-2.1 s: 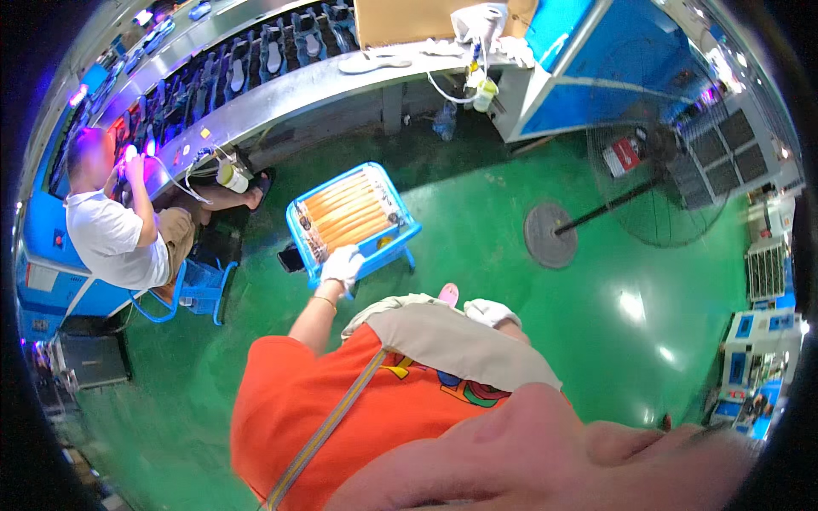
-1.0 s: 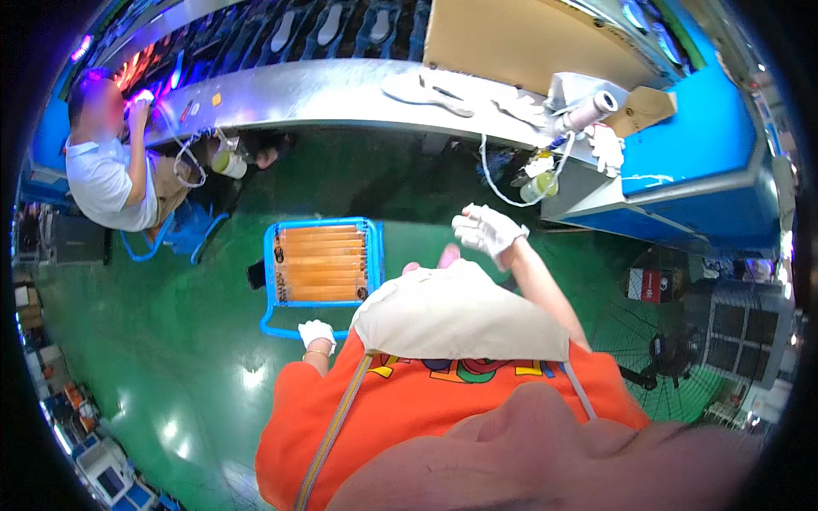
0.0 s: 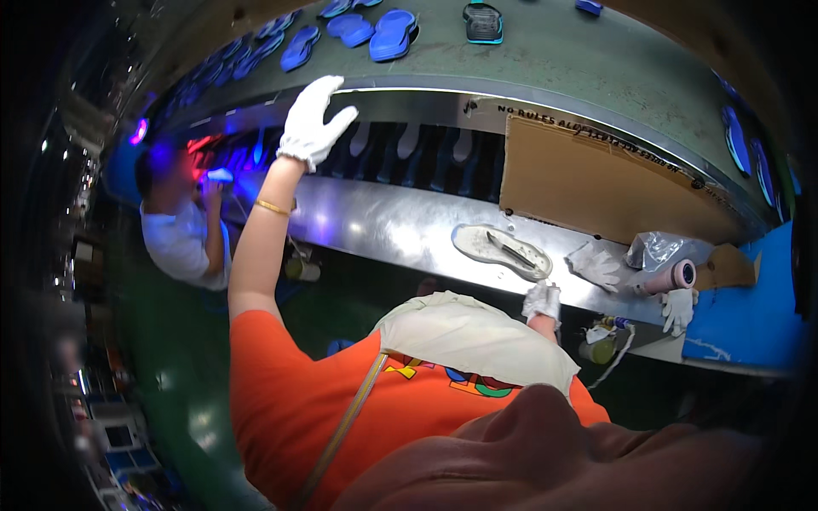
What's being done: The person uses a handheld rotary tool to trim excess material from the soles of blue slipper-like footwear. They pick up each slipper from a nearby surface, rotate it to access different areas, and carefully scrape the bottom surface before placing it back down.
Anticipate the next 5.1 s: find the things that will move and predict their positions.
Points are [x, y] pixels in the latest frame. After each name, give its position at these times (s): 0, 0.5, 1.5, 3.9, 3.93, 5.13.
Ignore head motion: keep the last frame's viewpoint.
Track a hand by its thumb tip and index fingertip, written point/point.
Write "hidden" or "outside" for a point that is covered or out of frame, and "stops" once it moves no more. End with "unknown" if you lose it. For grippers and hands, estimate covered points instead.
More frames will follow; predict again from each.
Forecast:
black-handled brush tool with hose: [514, 252] [514, 252] [524, 254] [530, 282] [528, 282] [505, 294]
black sole with teal trim: [483, 22] [483, 22] [496, 32] [464, 276] stops
left hand: [352, 113]/[340, 84] [374, 46]/[377, 23] [499, 44]/[492, 19] [464, 207]/[502, 234] [463, 207]/[501, 236] [451, 217]/[500, 228]
right hand: [559, 285]/[549, 282] [551, 266]/[552, 261] [516, 251]/[520, 246] [512, 275]/[523, 266] [508, 273]/[518, 265] [487, 283]/[494, 277]

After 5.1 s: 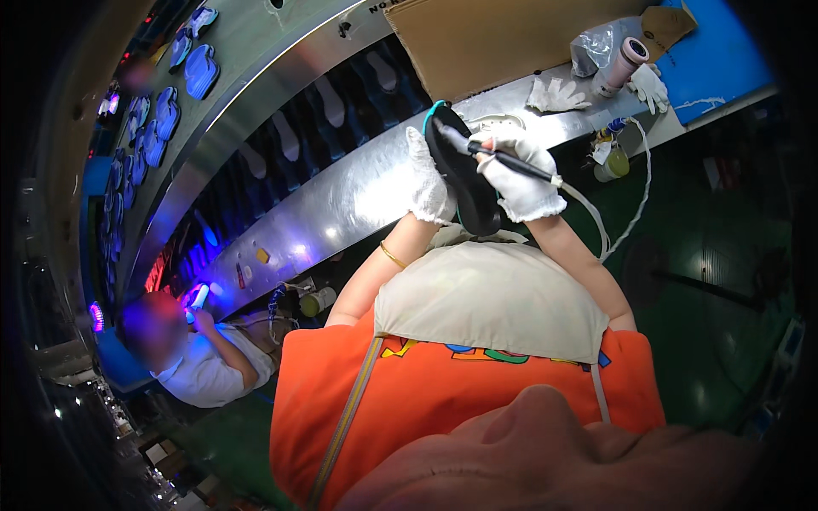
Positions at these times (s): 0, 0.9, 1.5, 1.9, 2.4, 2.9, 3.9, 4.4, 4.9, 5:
black-handled brush tool with hose: [505, 158] [519, 166] [497, 155] [500, 146] [491, 162] [486, 144] [507, 131] [495, 140] [469, 168] [471, 168]
black sole with teal trim: [460, 170] [450, 147] [406, 92] [402, 93] [441, 109] [436, 116] [418, 130] [431, 136] [409, 120] [406, 120]
left hand: [406, 130]/[454, 112] [417, 136]/[467, 139] [346, 113]/[438, 75] [340, 102]/[435, 70] [417, 81]/[452, 90] [428, 77]/[452, 93] [385, 113]/[422, 102] [383, 115]/[440, 104] [365, 105]/[429, 94] [361, 104]/[426, 92]
right hand: [482, 161]/[484, 150] [496, 169]/[499, 162] [481, 150]/[478, 149] [481, 147]/[482, 139] [474, 183]/[475, 173] [471, 163]/[469, 155] [482, 132]/[484, 114] [465, 144]/[469, 125] [451, 170]/[452, 161] [452, 171]/[452, 165]

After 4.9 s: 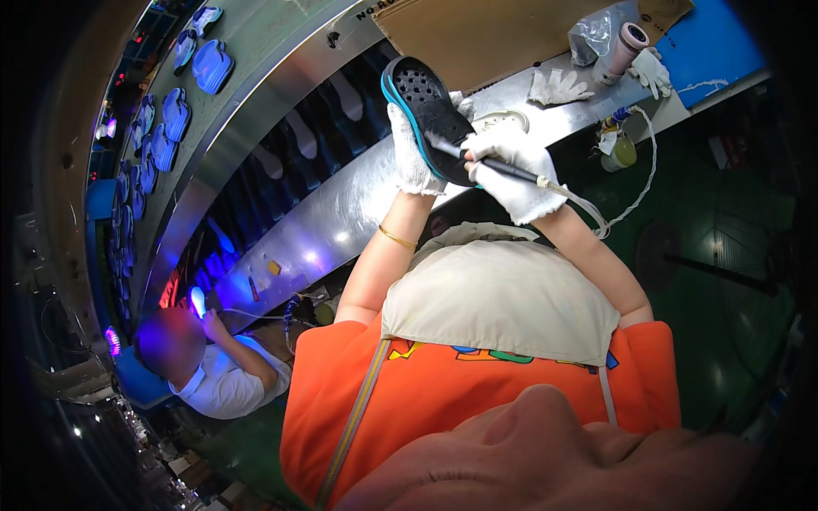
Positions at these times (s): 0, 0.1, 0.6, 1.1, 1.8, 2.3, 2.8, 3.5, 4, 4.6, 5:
black-handled brush tool with hose: [492, 164] [493, 163] [492, 173] [501, 158] [501, 178] [495, 171] [518, 168] [498, 158] [483, 178] [520, 118] [514, 100]
black sole with teal trim: [429, 120] [427, 120] [433, 106] [429, 105] [431, 102] [465, 127] [461, 157] [441, 114] [439, 125] [454, 131] [457, 132]
left hand: [385, 107]/[447, 94] [382, 107]/[444, 92] [381, 117]/[442, 89] [376, 116]/[436, 88] [382, 99]/[438, 87] [442, 99]/[469, 113] [459, 117]/[480, 134] [396, 103]/[446, 95] [396, 118]/[445, 112] [411, 125]/[455, 117] [410, 122]/[468, 117]
right hand: [475, 165]/[475, 157] [476, 167]/[476, 161] [478, 171]/[477, 160] [481, 167]/[478, 162] [485, 192]/[483, 182] [481, 186]/[476, 179] [506, 188]/[503, 183] [477, 169]/[475, 162] [460, 181]/[459, 177] [489, 119]/[490, 112] [486, 106]/[490, 95]

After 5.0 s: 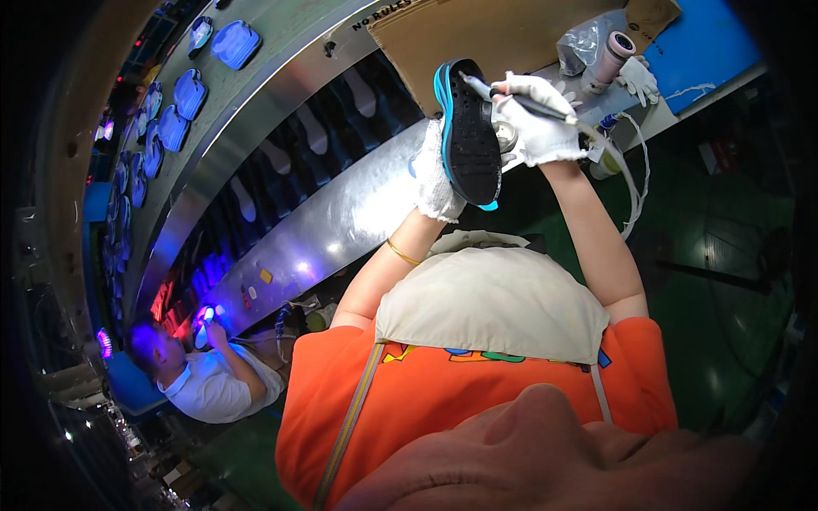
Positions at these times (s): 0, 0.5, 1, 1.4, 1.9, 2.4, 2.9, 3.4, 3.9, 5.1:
black-handled brush tool with hose: [524, 102] [515, 135] [569, 124] [523, 134] [521, 141] [515, 130] [475, 185] [470, 146] [480, 168] [468, 202]
black sole with teal trim: [468, 133] [463, 125] outside outside hidden hidden hidden hidden hidden hidden
blue sole with light blue trim: [235, 43] [235, 43] [235, 43] [214, 45] [241, 47] [400, 146] [432, 173] [445, 172] [434, 180] [376, 149]
left hand: [427, 121]/[480, 118] [433, 103]/[468, 104] outside [263, 30]/[258, 27] [242, 50]/[219, 47] [348, 128]/[417, 104] [369, 134]/[425, 116] [388, 147]/[436, 125] [372, 141]/[432, 129] [322, 163]/[403, 105]
right hand: [500, 106]/[504, 97] [512, 138]/[505, 130] [548, 127]/[553, 117] [517, 139]/[522, 125] [513, 144]/[514, 126] [499, 131]/[501, 114] [471, 181]/[466, 178] [455, 146]/[457, 124] [459, 179]/[458, 162] [450, 205]/[451, 195]

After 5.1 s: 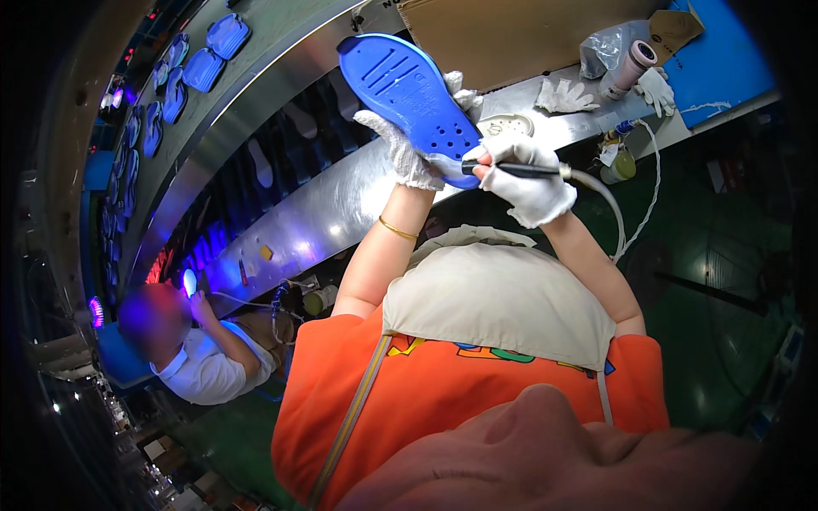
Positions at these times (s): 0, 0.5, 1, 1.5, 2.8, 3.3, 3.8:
black-handled brush tool with hose: [498, 169] [509, 156] [502, 161] [509, 161] [528, 126] [498, 158] [499, 164]
blue sole with light blue trim: [412, 107] [415, 86] [464, 98] [457, 111] [473, 130] [444, 111] [453, 91]
left hand: [352, 119]/[440, 73] [346, 101]/[457, 66] [428, 64]/[473, 83] [450, 67]/[479, 98] [426, 98]/[478, 95] [396, 89]/[459, 83] [394, 94]/[467, 79]
right hand: [481, 170]/[482, 161] [494, 162]/[495, 152] [491, 178]/[492, 171] [499, 174]/[499, 164] [501, 127]/[504, 113] [479, 158]/[480, 147] [482, 162]/[485, 151]

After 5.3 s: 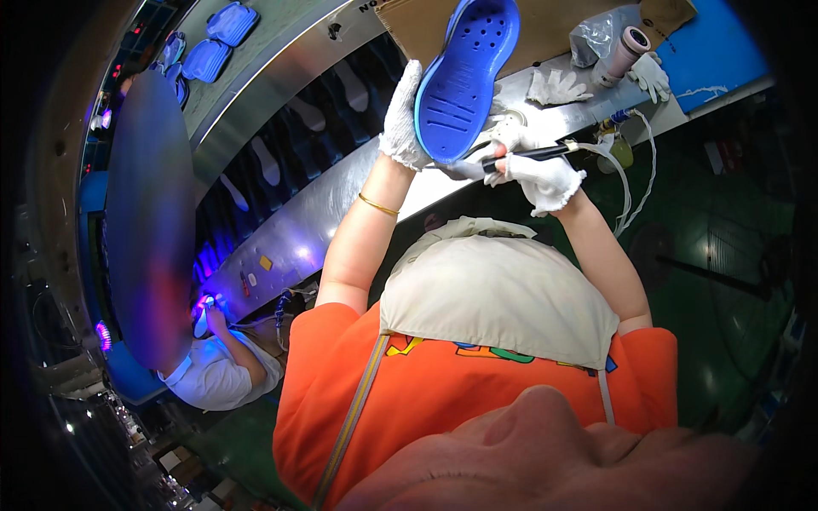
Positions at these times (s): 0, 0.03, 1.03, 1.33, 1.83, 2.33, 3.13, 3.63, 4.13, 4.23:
black-handled brush tool with hose: [516, 158] [516, 155] [522, 146] [553, 140] [514, 139] [516, 103] [527, 147] [506, 136] [563, 81] [565, 97]
blue sole with light blue trim: [464, 77] [466, 77] [477, 138] [481, 133] [448, 95] [463, 115] [454, 113] [446, 105] outside outside
left hand: [414, 61]/[471, 62] [416, 61]/[471, 62] [480, 98]/[498, 127] [465, 89]/[490, 117] [405, 91]/[453, 81] [428, 111]/[467, 98] [420, 99]/[463, 99] [408, 96]/[462, 99] outside outside
right hand: [500, 162]/[497, 151] [503, 160]/[500, 149] [514, 164]/[506, 157] [543, 162]/[534, 155] [490, 147]/[485, 139] [489, 101]/[493, 92] [522, 147]/[517, 143] [490, 140]/[488, 131] [539, 78]/[553, 60] [547, 97]/[560, 80]

